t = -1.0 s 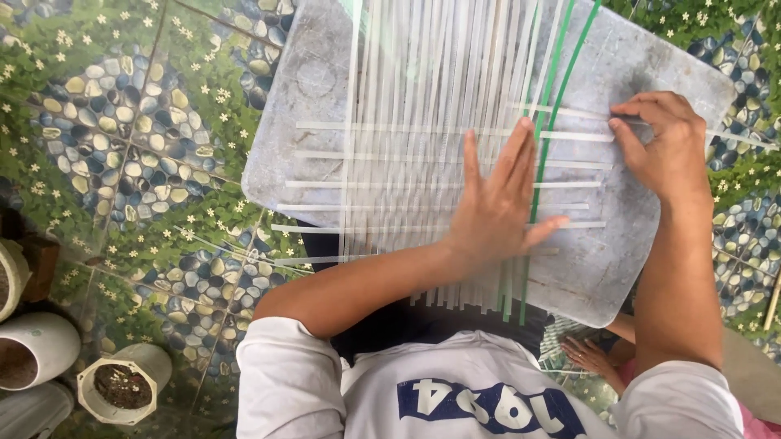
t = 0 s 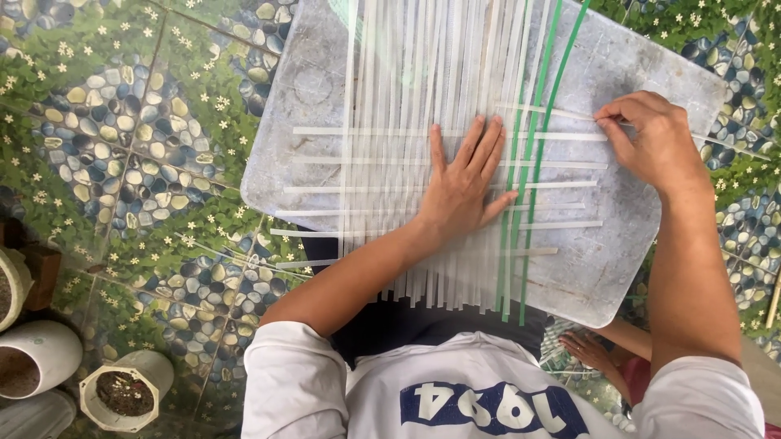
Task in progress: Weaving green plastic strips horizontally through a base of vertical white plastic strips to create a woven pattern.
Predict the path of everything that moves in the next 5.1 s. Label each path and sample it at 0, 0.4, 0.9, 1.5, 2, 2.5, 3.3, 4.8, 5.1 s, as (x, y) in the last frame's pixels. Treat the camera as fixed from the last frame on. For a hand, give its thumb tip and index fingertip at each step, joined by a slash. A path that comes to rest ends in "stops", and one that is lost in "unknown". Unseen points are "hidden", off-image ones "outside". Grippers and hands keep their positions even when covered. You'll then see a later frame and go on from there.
long translucent white weaving strip: (605, 119) (597, 118) (596, 118) (598, 117) (586, 121) (586, 121) (586, 121) (563, 130) (563, 129)
right hand: (605, 122)/(603, 113) (604, 123)/(598, 113) (606, 122)/(602, 113) (610, 119)/(605, 109) (518, 21)/outside unknown

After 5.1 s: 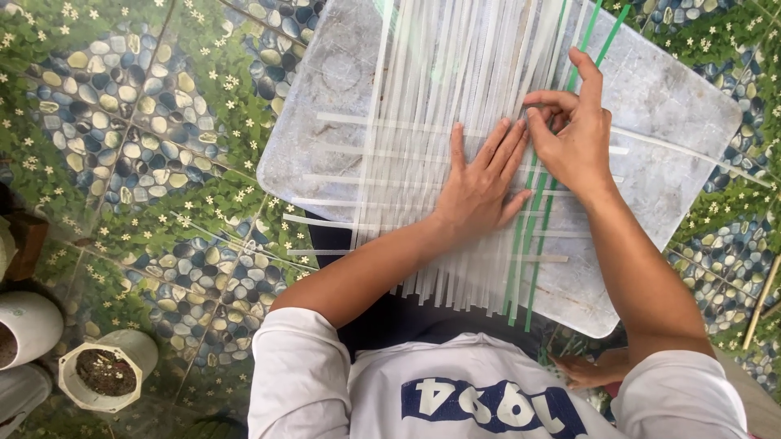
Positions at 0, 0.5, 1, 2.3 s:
right hand: (538, 112)/(575, 51) (642, 142)/(642, 123) (635, 135)/(633, 128) (626, 133)/(623, 123)

